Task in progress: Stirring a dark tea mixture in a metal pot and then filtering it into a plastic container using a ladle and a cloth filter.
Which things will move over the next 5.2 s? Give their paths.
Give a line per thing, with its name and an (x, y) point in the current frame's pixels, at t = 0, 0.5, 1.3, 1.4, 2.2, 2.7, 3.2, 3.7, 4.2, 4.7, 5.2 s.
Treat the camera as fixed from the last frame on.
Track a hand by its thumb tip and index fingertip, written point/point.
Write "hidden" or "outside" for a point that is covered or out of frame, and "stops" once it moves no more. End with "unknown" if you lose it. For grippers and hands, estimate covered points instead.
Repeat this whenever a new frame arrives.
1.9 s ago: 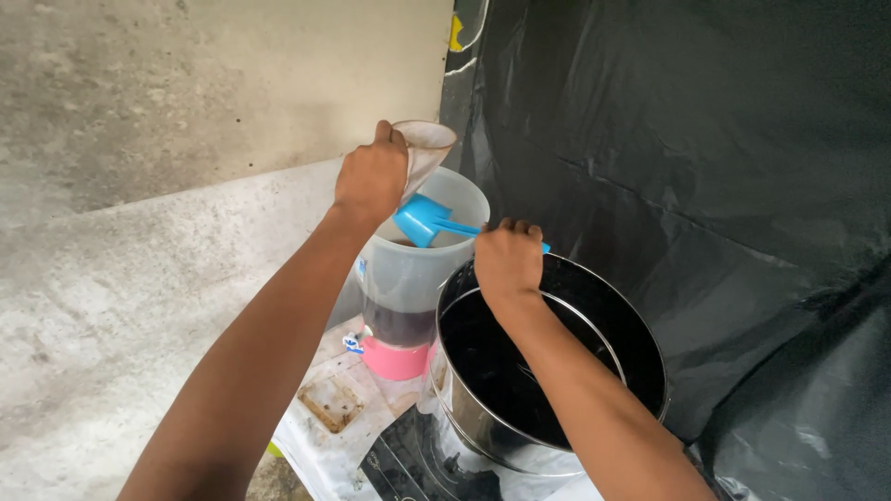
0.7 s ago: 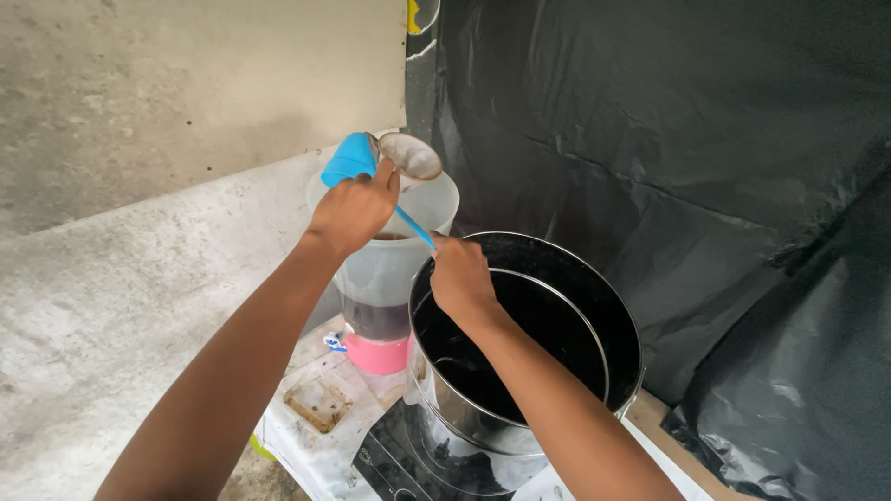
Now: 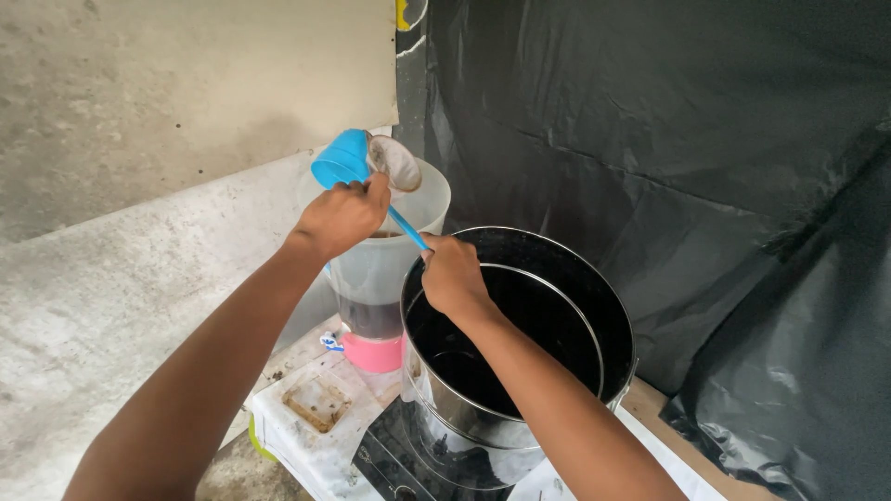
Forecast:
blue plastic ladle: (347, 164) (343, 161) (345, 157) (345, 158) (384, 211) (418, 204) (405, 208) (378, 217) (382, 231) (373, 227) (367, 230)
cloth filter with wire handle: (394, 166) (392, 163) (389, 163) (390, 163) (399, 151) (370, 97) (344, 88) (324, 87) (315, 123) (303, 123) (245, 128)
left hand: (355, 193)/(366, 198) (359, 192)/(366, 189) (355, 191)/(363, 187) (354, 192)/(362, 189) (352, 179)/(364, 178) (300, 131)/(322, 114) (268, 132)/(289, 121) (258, 137)/(269, 118) (256, 162)/(265, 152) (250, 167)/(258, 155) (192, 227)/(205, 231)
right hand: (426, 252)/(420, 236) (420, 253)/(417, 235) (425, 253)/(419, 234) (424, 253)/(421, 236) (439, 254)/(430, 243) (470, 213)/(483, 223) (475, 229)/(469, 232) (434, 243)/(431, 237) (415, 240)/(418, 240) (347, 282)/(364, 253) (281, 406)/(271, 399)

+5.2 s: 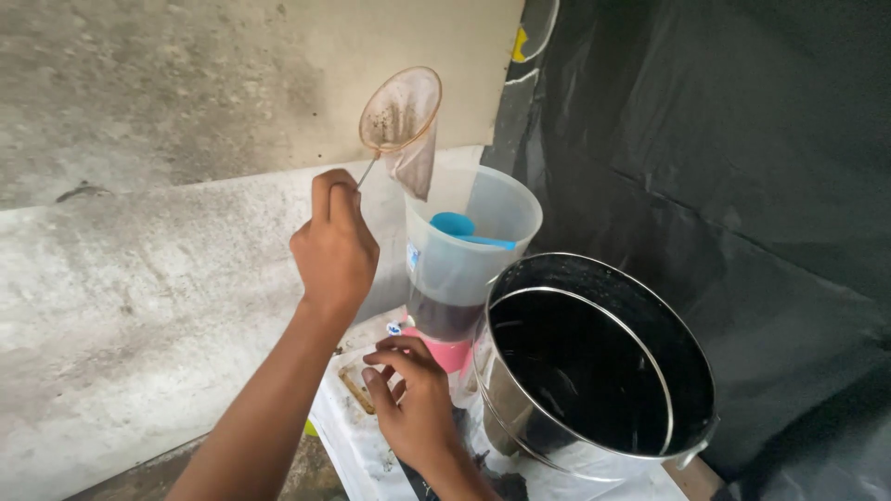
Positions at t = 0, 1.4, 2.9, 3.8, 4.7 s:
cloth filter with wire handle: (404, 125) (356, 361) (363, 369) (363, 367) (366, 361)
left hand: (341, 199)/(350, 205) (328, 425)/(320, 410) (326, 398)/(325, 411) (320, 388)/(320, 416) (344, 401)/(324, 418)
right hand: (371, 371)/(364, 363) (326, 400)/(319, 399) (352, 406)/(349, 407) (398, 393)/(393, 400) (382, 377)/(387, 365)

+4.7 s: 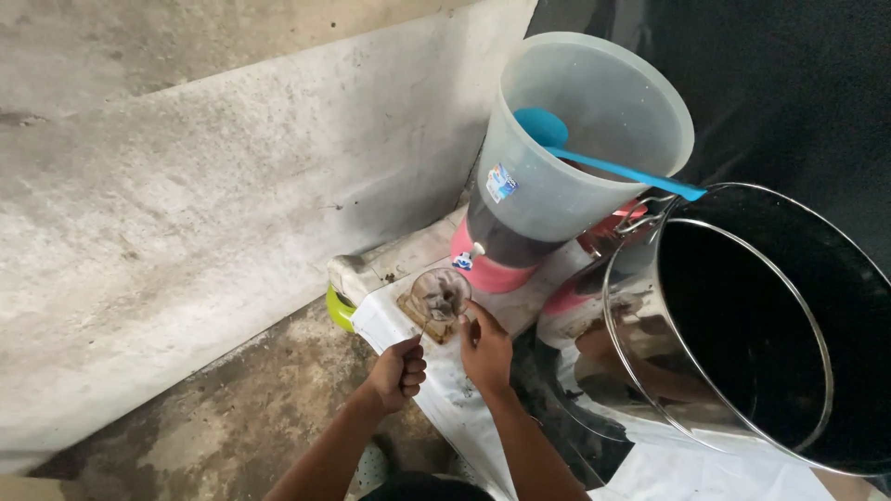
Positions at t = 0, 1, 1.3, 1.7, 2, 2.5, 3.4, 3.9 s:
left hand: (420, 337)/(404, 357) (416, 367)/(437, 383) (408, 359)/(424, 367) (415, 362)/(423, 369) (410, 351)/(429, 363) (390, 341)/(414, 352) (395, 338)/(414, 351) (389, 343)/(411, 351)
right hand: (465, 315)/(466, 300) (463, 346)/(455, 347) (457, 345)/(451, 349) (454, 344)/(450, 341) (455, 346)/(446, 349) (463, 343)/(452, 345) (464, 340)/(455, 335) (467, 342)/(460, 336)

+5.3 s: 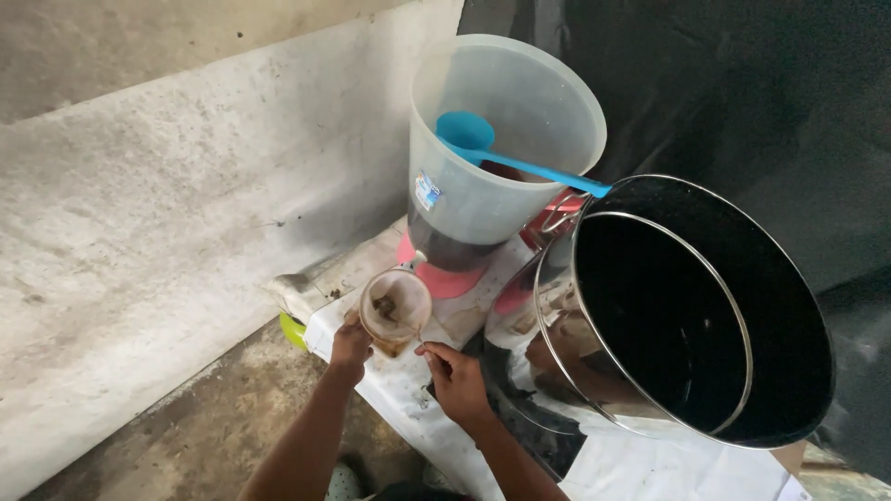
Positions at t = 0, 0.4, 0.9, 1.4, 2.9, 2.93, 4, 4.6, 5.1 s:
left hand: (374, 337)/(375, 317) (367, 335)/(367, 311) (372, 323)/(374, 324) (369, 314)/(377, 300) (381, 335)/(386, 331) (379, 329)/(385, 326) (371, 319)/(384, 311) (365, 321)/(377, 309) (384, 320)/(387, 303)

